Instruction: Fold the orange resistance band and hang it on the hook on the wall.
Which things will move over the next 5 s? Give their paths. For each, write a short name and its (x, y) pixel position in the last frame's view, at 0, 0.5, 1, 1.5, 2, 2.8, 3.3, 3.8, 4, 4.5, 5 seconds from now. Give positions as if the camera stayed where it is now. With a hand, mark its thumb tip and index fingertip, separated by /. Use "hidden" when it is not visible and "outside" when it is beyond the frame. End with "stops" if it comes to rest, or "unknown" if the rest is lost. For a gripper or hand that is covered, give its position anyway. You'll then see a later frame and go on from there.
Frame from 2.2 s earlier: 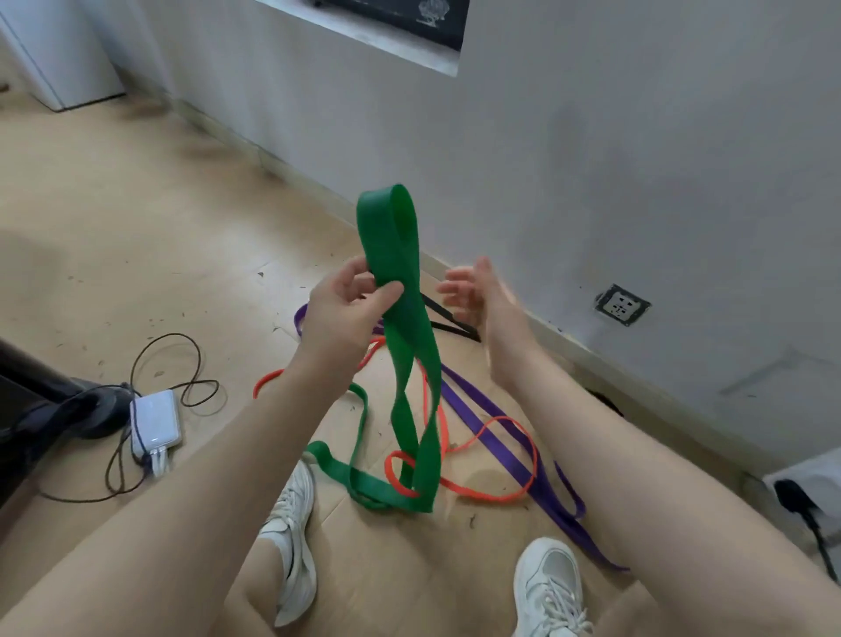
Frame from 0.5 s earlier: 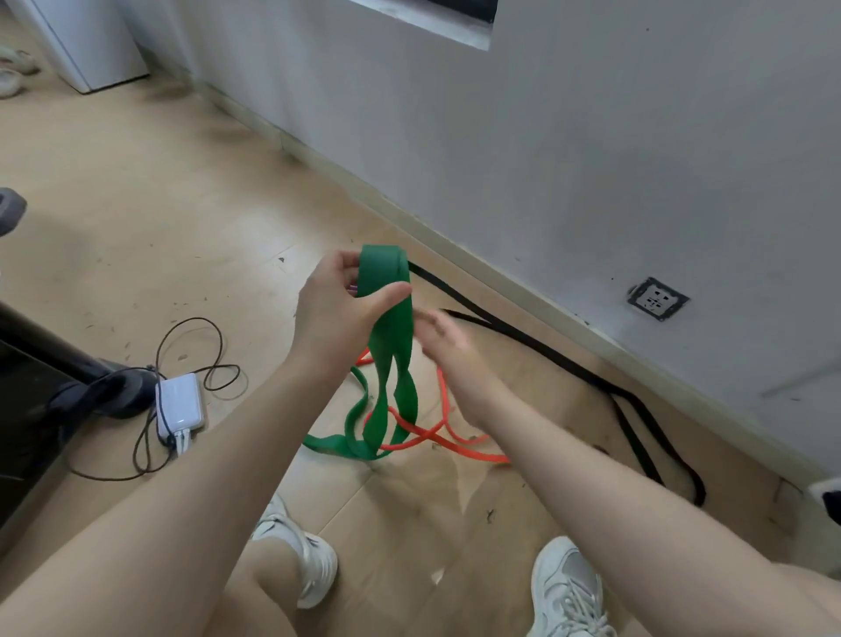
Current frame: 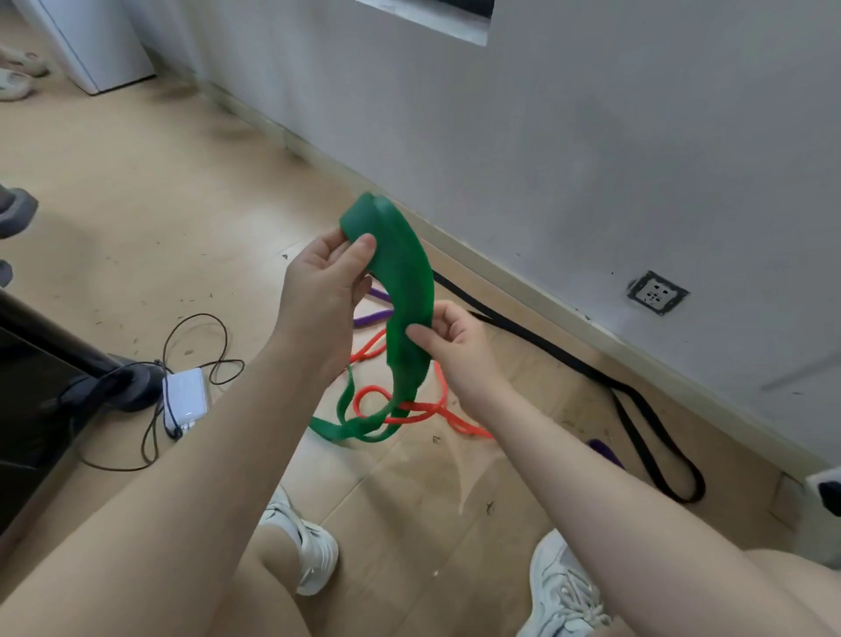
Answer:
orange resistance band: (427, 408) (427, 408) (427, 408) (427, 408) (438, 394) (445, 389) (439, 364) (450, 368) (454, 373) (454, 376) (462, 384)
green resistance band: (407, 315) (438, 296) (343, 398) (346, 419) (345, 423) (333, 423) (331, 428) (358, 441) stops
left hand: (367, 240)/(373, 226) (322, 120)/(324, 96) (305, 342)/(290, 315) (382, 430)/(389, 410) (414, 478)/(416, 469) (426, 494)/(418, 481) (435, 548)/(452, 544) (486, 479)/(503, 446) (488, 482)/(505, 447) (480, 452)/(501, 416) (502, 450)/(506, 447)
right hand: (409, 327)/(404, 314) (424, 226)/(420, 210) (393, 376)/(378, 368) (444, 454)/(424, 452) (449, 429)/(454, 429) (482, 483)/(475, 471) (486, 408)/(484, 406) (569, 518)/(579, 521) (574, 522)/(590, 524) (542, 507)/(586, 513) (591, 509)/(577, 483)

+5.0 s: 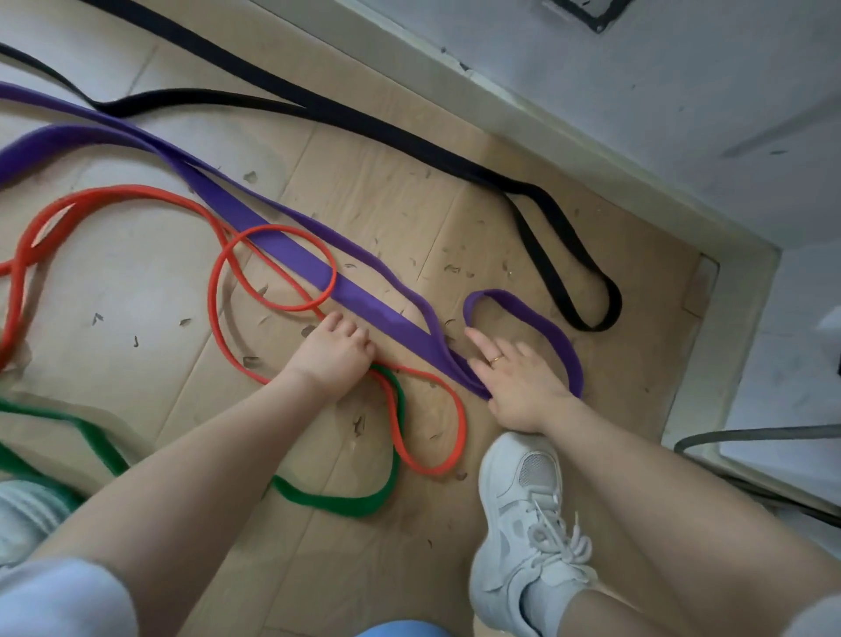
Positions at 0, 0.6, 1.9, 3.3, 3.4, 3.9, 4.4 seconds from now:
orange resistance band: (243, 276) (250, 262) (234, 282) (152, 229) (152, 246) (39, 211) (105, 270)
green resistance band: (112, 457) (112, 457) (222, 491) outside stops
purple resistance band: (282, 236) (292, 244) (308, 207) stops
left hand: (358, 348)/(366, 334) (360, 355)/(372, 342) (310, 339)/(315, 298) (41, 280)/(67, 281) (19, 252)/(6, 257) outside outside
right hand: (490, 389)/(471, 354) (509, 403)/(503, 389) (438, 384)/(442, 370) (152, 243)/(155, 227) (159, 246)/(158, 240) (46, 225)/(23, 207) (141, 284)/(132, 236)

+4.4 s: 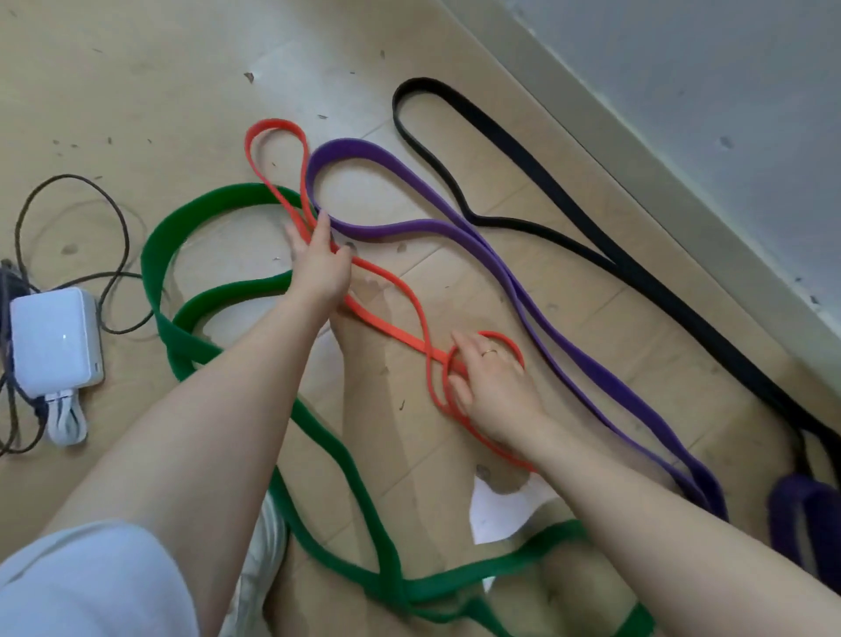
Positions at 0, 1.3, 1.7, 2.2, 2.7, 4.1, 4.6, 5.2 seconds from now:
orange resistance band: (401, 331) (521, 399) (572, 430) outside hidden hidden hidden hidden
green resistance band: (309, 427) (403, 593) (423, 515) stops
left hand: (345, 242)/(320, 208) (589, 549)/(606, 513) outside outside unknown
right hand: (450, 371)/(455, 325) outside (822, 618)/(831, 611) unknown

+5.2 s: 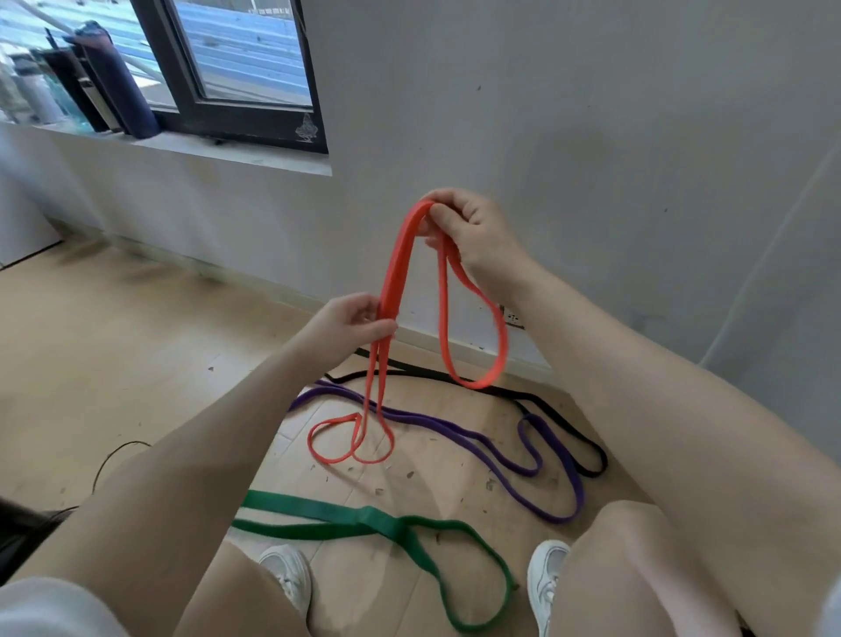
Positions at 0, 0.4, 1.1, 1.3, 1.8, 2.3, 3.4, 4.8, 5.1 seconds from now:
orange resistance band: (394, 289) (403, 277) (428, 266) (422, 272) (422, 308) (433, 282) (441, 277) (423, 316) (419, 319)
left hand: (397, 325)/(401, 313) (381, 308)/(382, 299) (394, 240)/(404, 226) (432, 221)/(443, 207) (419, 280)/(423, 269) (396, 265)/(406, 257) (439, 232)/(449, 223) (424, 271)/(431, 255) (428, 289)/(436, 279)
right hand: (431, 208)/(416, 209) (491, 225)/(480, 221) (513, 285)/(500, 273) (462, 255)/(450, 216) (428, 219)/(419, 224) (472, 271)/(461, 243) (449, 242)/(444, 240) (423, 236)/(418, 226) (427, 232)/(424, 219)

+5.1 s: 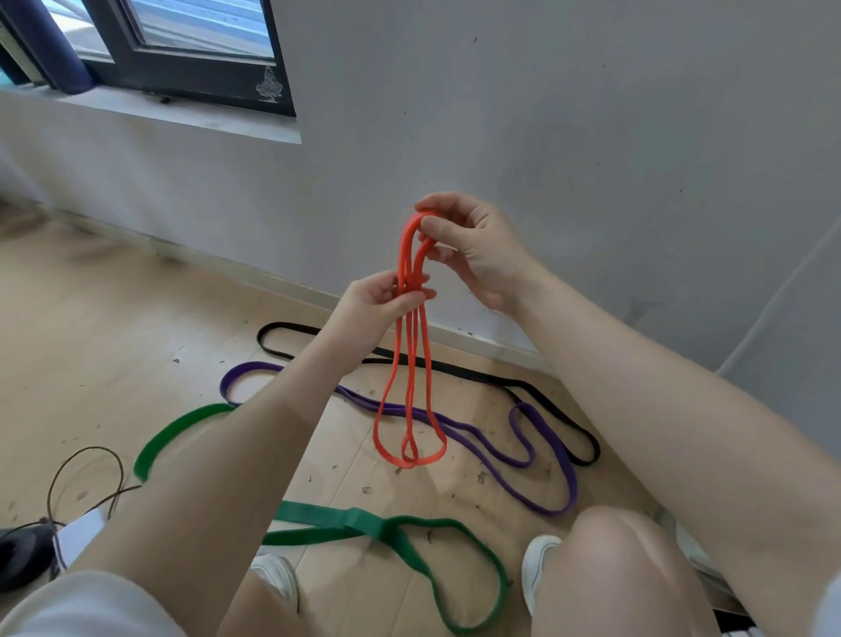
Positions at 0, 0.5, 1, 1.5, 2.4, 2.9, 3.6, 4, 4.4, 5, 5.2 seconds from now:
orange resistance band: (411, 328) (406, 336) (397, 321) (397, 316) (419, 286) (427, 318) (424, 335) (408, 343) (392, 339) (410, 318) (417, 320)
left hand: (421, 291)/(430, 278) (412, 354)/(414, 340) (419, 290)/(423, 281) (405, 302)/(403, 283) (418, 317)/(423, 297) (428, 317)/(434, 303) (423, 341)/(432, 336) (424, 318)/(427, 330) (388, 307)/(386, 295) (378, 312)/(385, 295) (384, 324)/(393, 312)
right hand: (420, 224)/(416, 209) (497, 231)/(499, 223) (422, 292)/(402, 254) (424, 257)/(409, 262) (451, 208)/(439, 212) (424, 291)/(416, 276) (443, 271)/(442, 272) (434, 325)/(422, 299) (388, 287)/(382, 296) (430, 256)/(420, 264) (438, 257)/(425, 264)

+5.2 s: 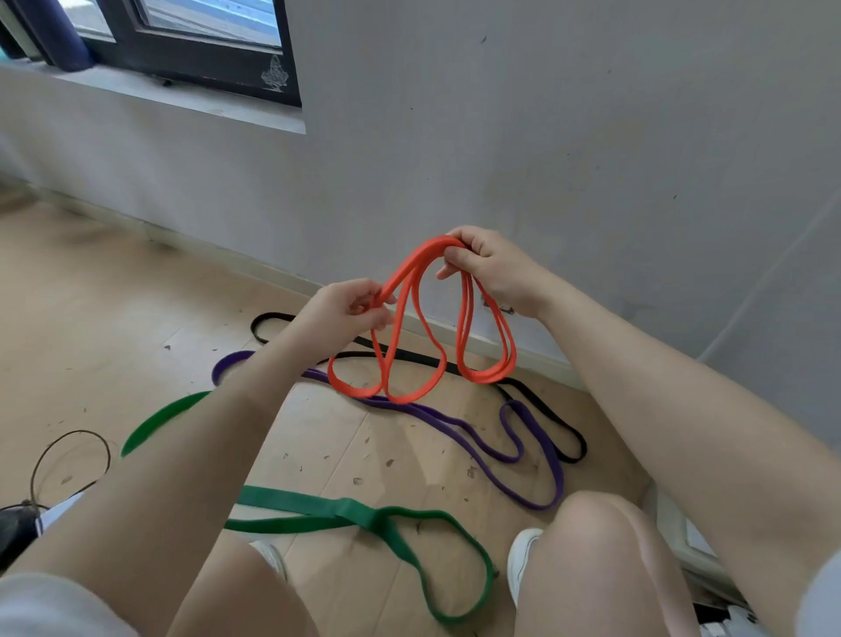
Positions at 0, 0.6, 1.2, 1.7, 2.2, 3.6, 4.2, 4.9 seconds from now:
orange resistance band: (420, 309) (421, 319) (429, 306) (437, 289) (446, 225) hidden outside outside
left hand: (388, 312)/(397, 301) (392, 331)/(407, 323) (427, 306)/(410, 257) (435, 248)/(442, 249) (454, 142)/(453, 131) unknown
right hand: (444, 247)/(431, 254) (441, 261)/(436, 272) (435, 243)/(429, 252) (470, 261)/(462, 258) (449, 157)/(451, 140) unknown

